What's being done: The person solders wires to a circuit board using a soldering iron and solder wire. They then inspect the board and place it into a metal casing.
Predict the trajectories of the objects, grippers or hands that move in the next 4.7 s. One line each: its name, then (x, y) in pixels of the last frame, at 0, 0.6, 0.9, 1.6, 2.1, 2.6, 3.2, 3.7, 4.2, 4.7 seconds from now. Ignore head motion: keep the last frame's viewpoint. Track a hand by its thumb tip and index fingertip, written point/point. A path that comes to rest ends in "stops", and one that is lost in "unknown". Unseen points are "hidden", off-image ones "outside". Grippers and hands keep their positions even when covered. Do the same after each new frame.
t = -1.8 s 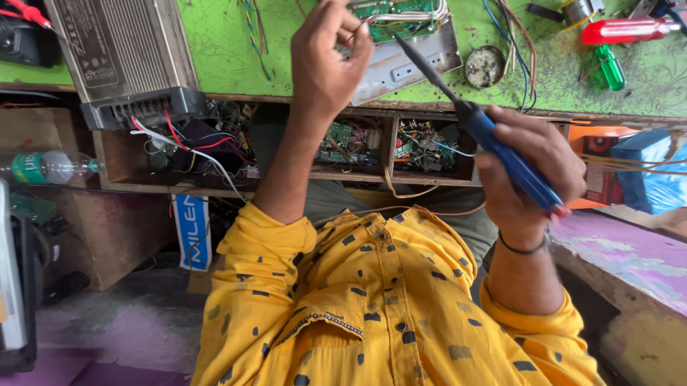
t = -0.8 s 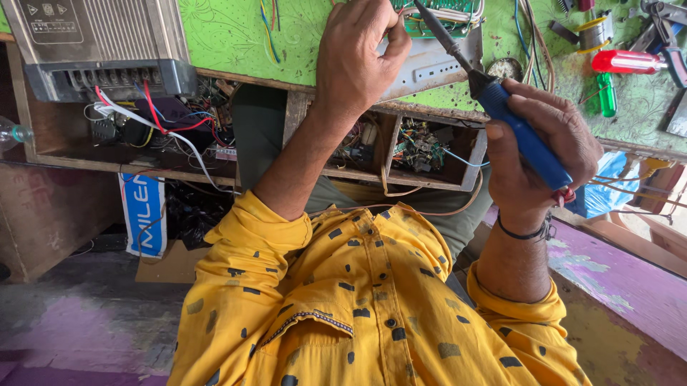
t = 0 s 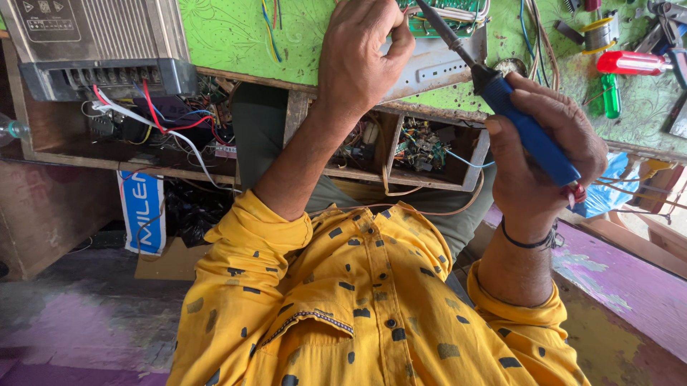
blue-handled soldering iron: (496, 92) (493, 160) (493, 178) (496, 179) (494, 173) (599, 142) (655, 195) (544, 147) (520, 127) (513, 124)
short thin red wire: (407, 12) (414, 80) (414, 97) (416, 97) (417, 93) (247, 207) (376, 202) (422, 48) (423, 38) (422, 35)
left hand: (406, 26)/(391, 32) (413, 89)/(400, 100) (413, 103)/(402, 114) (415, 105)/(404, 114) (413, 105)/(403, 112) (235, 222)/(229, 219) (379, 210)/(374, 206) (414, 65)/(406, 64) (418, 49)/(410, 47) (420, 49)/(409, 48)
right hand: (489, 116)/(517, 99) (486, 182)/(510, 168) (486, 198)/(509, 186) (494, 198)/(511, 185) (493, 191)/(511, 179) (626, 186)/(610, 173) (663, 230)/(679, 210) (540, 178)/(566, 159) (518, 153)/(543, 137) (503, 150)/(531, 134)

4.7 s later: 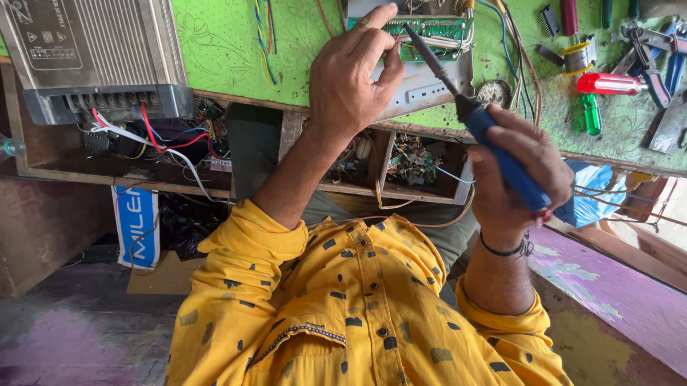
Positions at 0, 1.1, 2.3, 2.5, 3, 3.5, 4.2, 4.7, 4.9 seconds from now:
blue-handled soldering iron: (477, 120) (506, 142) (471, 138) stops
short thin red wire: (397, 40) (403, 46) (397, 56) (395, 58) (394, 58) (396, 57) stops
left hand: (396, 52)/(386, 51) (399, 57)/(389, 57) (394, 66)/(385, 66) (393, 65)/(384, 67) (392, 67)/(383, 67) stops
right hand: (469, 144)/(492, 129) (508, 171)/(523, 152) (467, 160)/(487, 146) (464, 160)/(487, 147) (460, 161)/(485, 146) (459, 165)/(482, 152) (469, 160)/(489, 149) stops

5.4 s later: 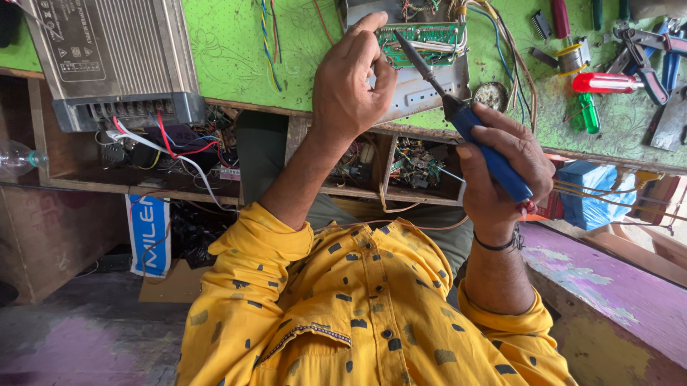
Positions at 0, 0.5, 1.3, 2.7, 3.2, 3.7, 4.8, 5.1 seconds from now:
blue-handled soldering iron: (463, 118) (466, 113) (475, 125) (453, 118) (454, 119) (454, 118) (641, 182) (605, 168)
short thin red wire: (382, 53) (382, 52) (388, 49) (381, 49) (382, 48) (382, 48) (97, 342) (142, 232)
left hand: (381, 58)/(373, 58) (380, 56)/(373, 56) (385, 60)/(376, 60) (382, 57)/(370, 60) (381, 57)/(370, 59) (380, 58)/(370, 60) (128, 320)/(120, 318) (158, 236)/(147, 231)
right hand: (459, 141)/(478, 129) (465, 136)/(482, 124) (471, 148)/(489, 135) (446, 146)/(465, 135) (450, 144)/(468, 134) (452, 142)/(469, 132) (664, 221)/(663, 190) (616, 199)/(621, 180)

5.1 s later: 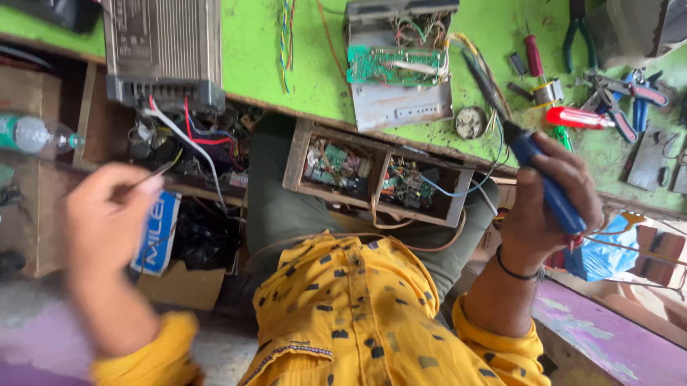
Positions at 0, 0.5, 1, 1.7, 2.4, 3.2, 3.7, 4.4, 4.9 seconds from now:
blue-handled soldering iron: (523, 145) (413, 126) (394, 120) stops
short thin red wire: (148, 178) (340, 63) (336, 62) (338, 63) (338, 61) (340, 63) (341, 59) (334, 62) (334, 63)
left hand: (160, 184)/(152, 179) (340, 73)/(325, 72) (339, 70)/(326, 65) (339, 71)/(326, 66) (342, 70)/(328, 66) (340, 74)/(329, 68) (342, 71)/(331, 65) (334, 71)/(325, 67) (334, 72)/(325, 68)
right hand: (528, 167)/(539, 159) (410, 148)/(431, 142) (391, 139)/(410, 131) (386, 144)/(404, 136) (391, 142)/(408, 134) stops

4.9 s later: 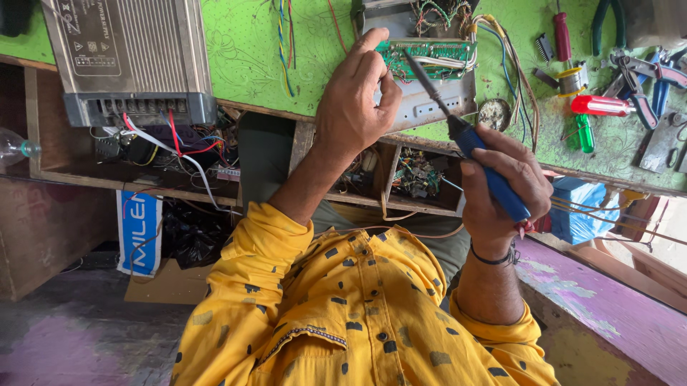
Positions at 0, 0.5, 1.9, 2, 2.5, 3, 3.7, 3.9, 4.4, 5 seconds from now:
blue-handled soldering iron: (467, 137) (466, 133) (496, 297) (490, 306) (481, 302) (452, 317) (458, 340) (474, 352) (427, 321) (423, 302)
short thin red wire: (388, 66) (388, 67) (382, 154) (376, 172) (373, 242) (371, 279) (339, 289) (334, 286) hidden hidden
left hand: (385, 76)/(378, 72) (386, 76)/(377, 72) (380, 156)/(375, 149) (376, 179)/(370, 172) (369, 248)/(369, 245) (365, 281)/(364, 280) (335, 295)/(337, 290) (327, 292)/(324, 285) (386, 210)/(383, 208) (383, 218)/(380, 215)
right hand: (465, 157)/(480, 150) (461, 156)/(479, 147) (498, 323)/(511, 307) (492, 333)/(506, 314) (480, 332)/(498, 310) (448, 348)/(470, 326) (454, 366)/(472, 350) (470, 379)/(488, 364) (422, 334)/(435, 331) (417, 312)/(429, 308)

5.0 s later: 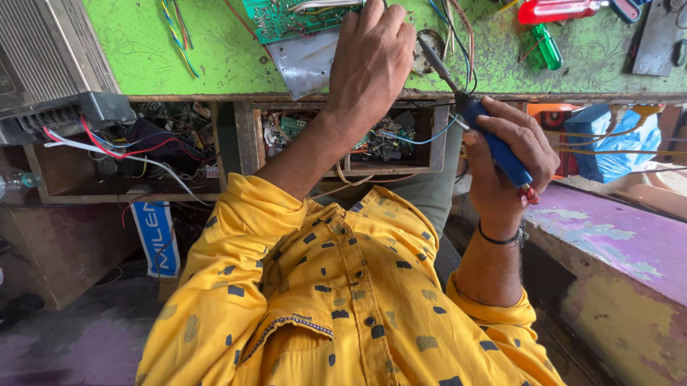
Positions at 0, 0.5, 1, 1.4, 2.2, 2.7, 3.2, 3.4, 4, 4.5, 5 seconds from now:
blue-handled soldering iron: (472, 113) (540, 77) (412, 35) (400, 20) (404, 21) (406, 23) (400, 24) (399, 24) (398, 22) (395, 26) (415, 30)
left hand: (406, 44)/(401, 41) (402, 16)/(392, 7) outside outside outside outside outside outside outside outside outside
right hand: (467, 130)/(481, 118) (541, 109)/(561, 91) (412, 68)/(432, 45) (399, 55)/(419, 28) (406, 56)/(423, 35) (408, 58)/(422, 38) (403, 58)/(416, 38) (400, 59)/(416, 39) (397, 58)/(414, 39) (392, 61)/(411, 42) (417, 68)/(441, 42)

